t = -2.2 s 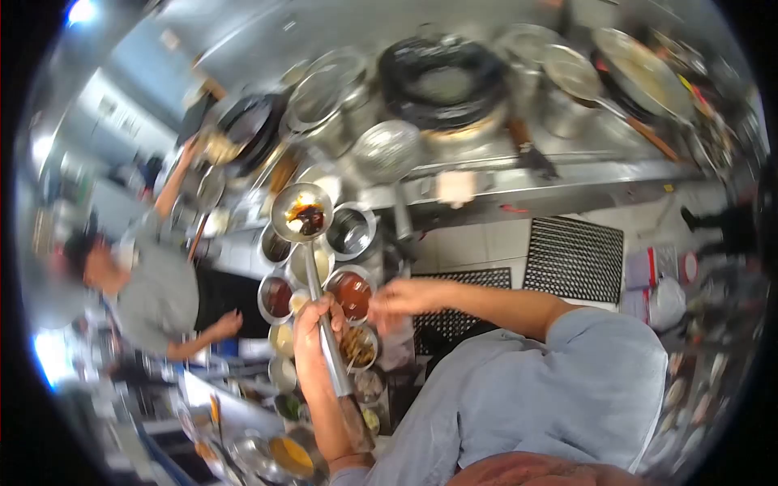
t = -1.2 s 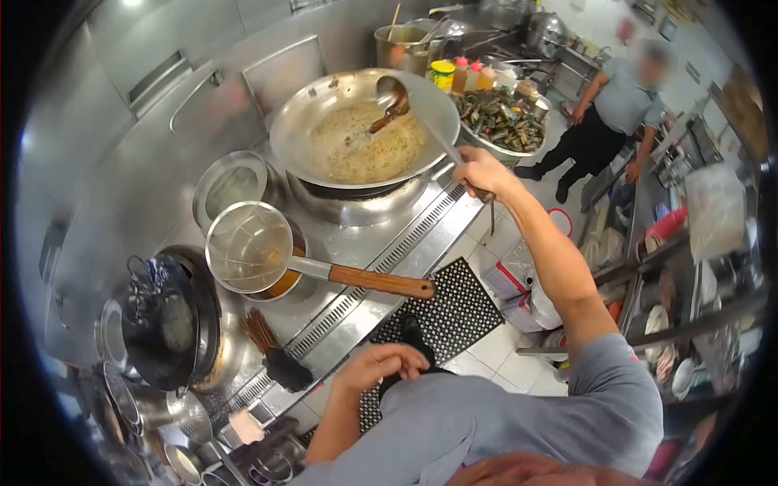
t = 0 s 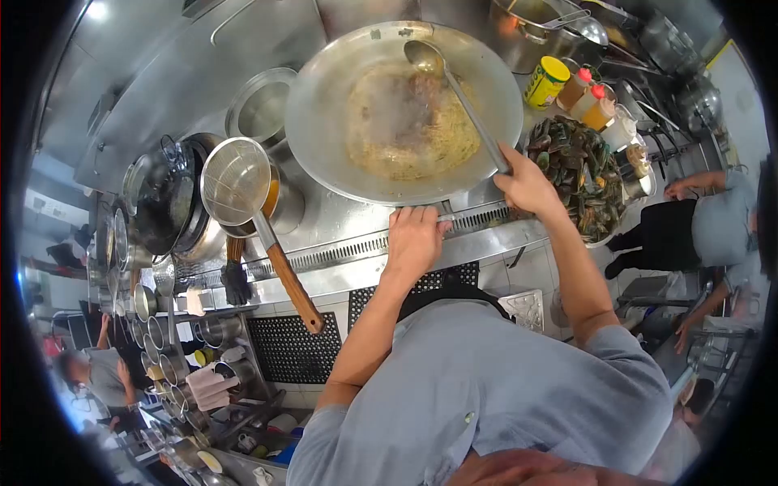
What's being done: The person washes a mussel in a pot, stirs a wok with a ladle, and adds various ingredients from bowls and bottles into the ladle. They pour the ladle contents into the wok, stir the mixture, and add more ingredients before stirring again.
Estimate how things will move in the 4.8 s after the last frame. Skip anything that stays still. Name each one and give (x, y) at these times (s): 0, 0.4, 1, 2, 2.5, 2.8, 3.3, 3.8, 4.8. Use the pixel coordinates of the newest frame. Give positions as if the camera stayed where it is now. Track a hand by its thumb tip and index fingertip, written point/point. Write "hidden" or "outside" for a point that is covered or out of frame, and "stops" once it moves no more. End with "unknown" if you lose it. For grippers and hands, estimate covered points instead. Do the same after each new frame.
long steel ladle: (462, 103) (451, 160) (456, 159) (440, 162) (463, 121) (491, 54) (484, 132) (471, 158) (481, 142)
left hand: (446, 225)/(436, 220) (442, 225)/(429, 221) (442, 224)/(429, 222) (287, 278)/(261, 274) (252, 294)/(236, 290) (335, 251)/(336, 234) (454, 220)/(439, 222) (451, 220)/(436, 223) (406, 285)/(396, 275)
right hand: (500, 178)/(495, 153) (489, 188)/(480, 186) (500, 199)/(482, 182) (476, 192)/(465, 183) (512, 181)/(496, 149) (518, 162)/(520, 118) (498, 181)/(497, 173) (508, 191)/(487, 187) (512, 190)/(503, 175)

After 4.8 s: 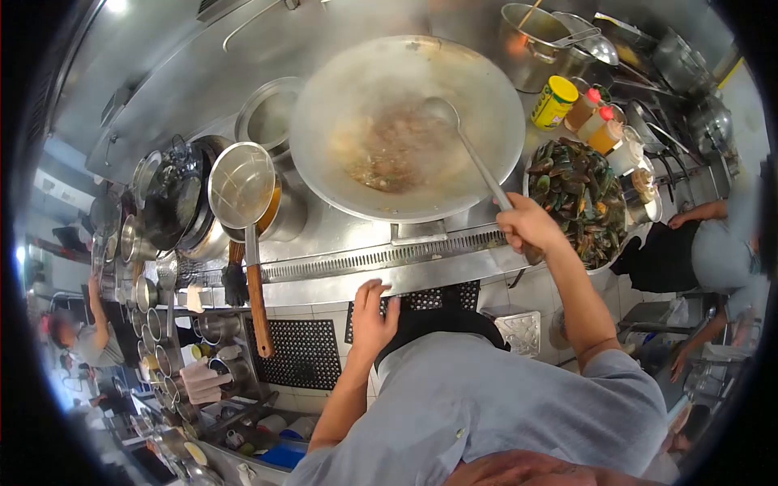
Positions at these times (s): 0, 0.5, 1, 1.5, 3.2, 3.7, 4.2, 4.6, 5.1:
long steel ladle: (478, 164) (462, 153) (403, 187) (438, 203) hidden hidden hidden (381, 319) (361, 292)
left hand: (395, 302)/(386, 291) (350, 387)/(346, 387) (304, 358)/(307, 361) (267, 350)/(270, 351) unknown
right hand: (505, 215)/(498, 198) (492, 236)/(480, 210) (434, 286)/(429, 245) (494, 310)/(518, 288) unknown

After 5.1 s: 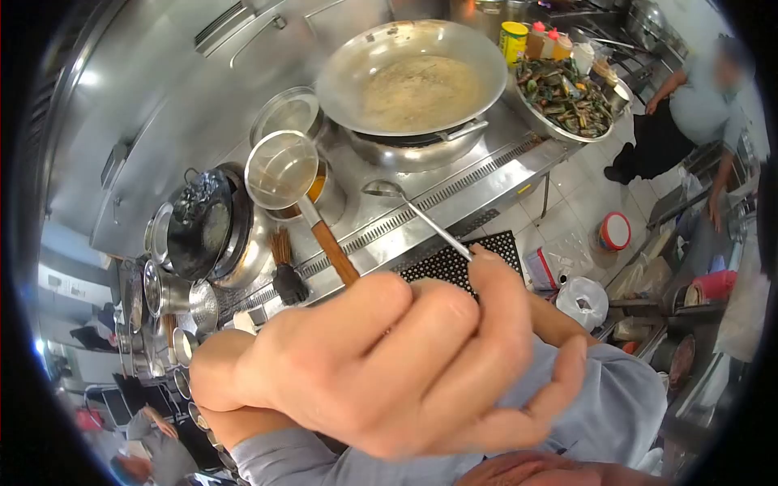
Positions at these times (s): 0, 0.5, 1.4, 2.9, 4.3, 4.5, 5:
long steel ladle: (428, 220) (471, 247) (532, 323) (492, 406) (467, 420) (465, 435) (498, 419)
left hand: (491, 299)/(552, 311) (641, 195)/(669, 161) (527, 328)/(512, 325) (487, 378)/(490, 387) (463, 417)/(459, 414) (461, 436)/(454, 432) (495, 405)/(488, 408)
right hand: (472, 265)/(476, 251) (491, 268)/(492, 257) (535, 392)/(531, 387) outside (379, 433)/(377, 431) (396, 446)/(396, 445) (461, 436)/(462, 429)

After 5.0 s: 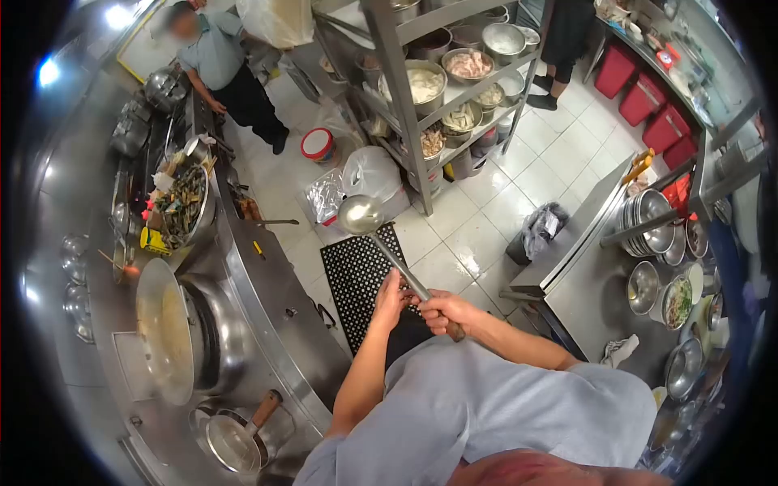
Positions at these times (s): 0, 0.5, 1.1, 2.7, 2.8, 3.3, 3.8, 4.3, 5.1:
long steel ladle: (395, 261) (238, 211) (159, 237) (157, 288) (156, 290) (142, 280) (144, 279) (149, 278) (159, 269)
left hand: (394, 265)/(410, 268) (310, 299)/(308, 288) (262, 292)/(263, 295) (357, 313)/(361, 309) (345, 327)/(348, 322) (352, 318)/(358, 317) (196, 290)/(202, 296) (164, 289)/(171, 306) (105, 345)/(115, 307)
right hand: (424, 296)/(417, 295) (288, 267)/(279, 248) (184, 200)/(167, 210) (158, 263)/(162, 276) (158, 262)/(162, 277) (153, 257)/(156, 269) (161, 243)/(163, 254) (161, 225)/(167, 242) (169, 234)/(174, 246)

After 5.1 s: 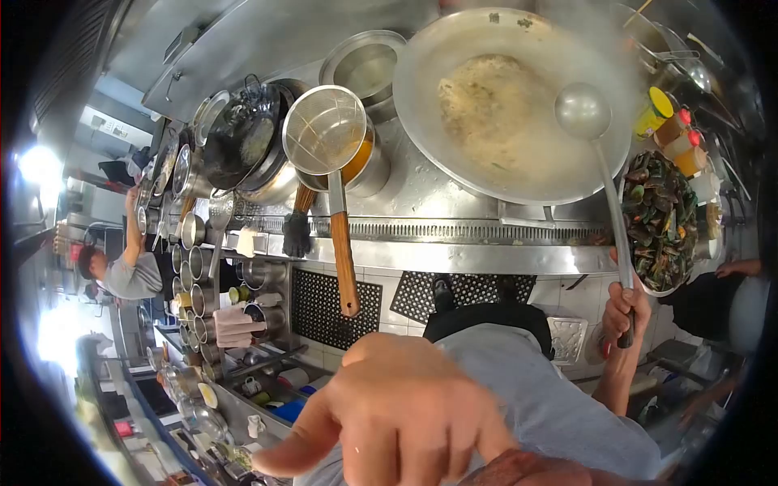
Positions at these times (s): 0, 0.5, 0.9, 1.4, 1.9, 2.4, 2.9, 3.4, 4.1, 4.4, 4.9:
long steel ladle: (608, 194) (601, 205) (604, 210) (585, 226) (589, 184) (581, 195) (551, 202) (589, 188) (602, 210) (597, 207) (604, 203)
left hand: (252, 439)/(371, 477) (422, 333)/(422, 330) (400, 343)/(399, 338) (401, 345)/(400, 342) (406, 334)/(401, 329) (407, 333)/(405, 339) (546, 267)/(545, 251) (577, 242)/(570, 227) (594, 267)/(587, 253) (586, 267)/(581, 252) (595, 260)/(586, 251)
right hand: (627, 291)/(615, 256) (611, 293)/(602, 257) (610, 294)/(601, 257) (619, 343)/(620, 295) (588, 317)/(595, 274) (573, 300)/(580, 276) (546, 322)/(546, 296) (702, 218)/(724, 225) (717, 205)/(724, 214) (707, 212)/(718, 218) (727, 203)/(741, 199)

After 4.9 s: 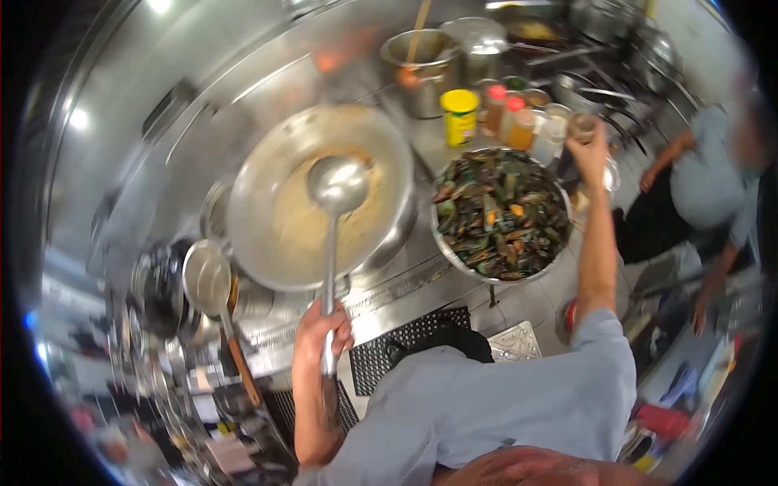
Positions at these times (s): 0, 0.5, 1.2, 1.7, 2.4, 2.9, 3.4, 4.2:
long steel ladle: (331, 267) (322, 269) (280, 278) (304, 250) (296, 234) (333, 219) (365, 219) (322, 256)
dark sauce squeeze bottle: (577, 148) (462, 108) (368, 125) (541, 111) (570, 157) (562, 163) (549, 171) (549, 171)
left hand: (337, 314)/(339, 308) (335, 280)/(336, 288) (290, 287)/(291, 297) (287, 275)/(302, 269) (299, 256)/(291, 260) (325, 224)/(326, 227) (365, 265)/(361, 262) (352, 291)/(343, 294)
right hand: (568, 137)/(586, 117) (427, 146)/(397, 129) (372, 153)/(354, 116) (525, 98)/(551, 52) (562, 149)/(581, 137) (562, 158)/(562, 152) (401, 270)/(395, 259) (358, 261)/(341, 266)

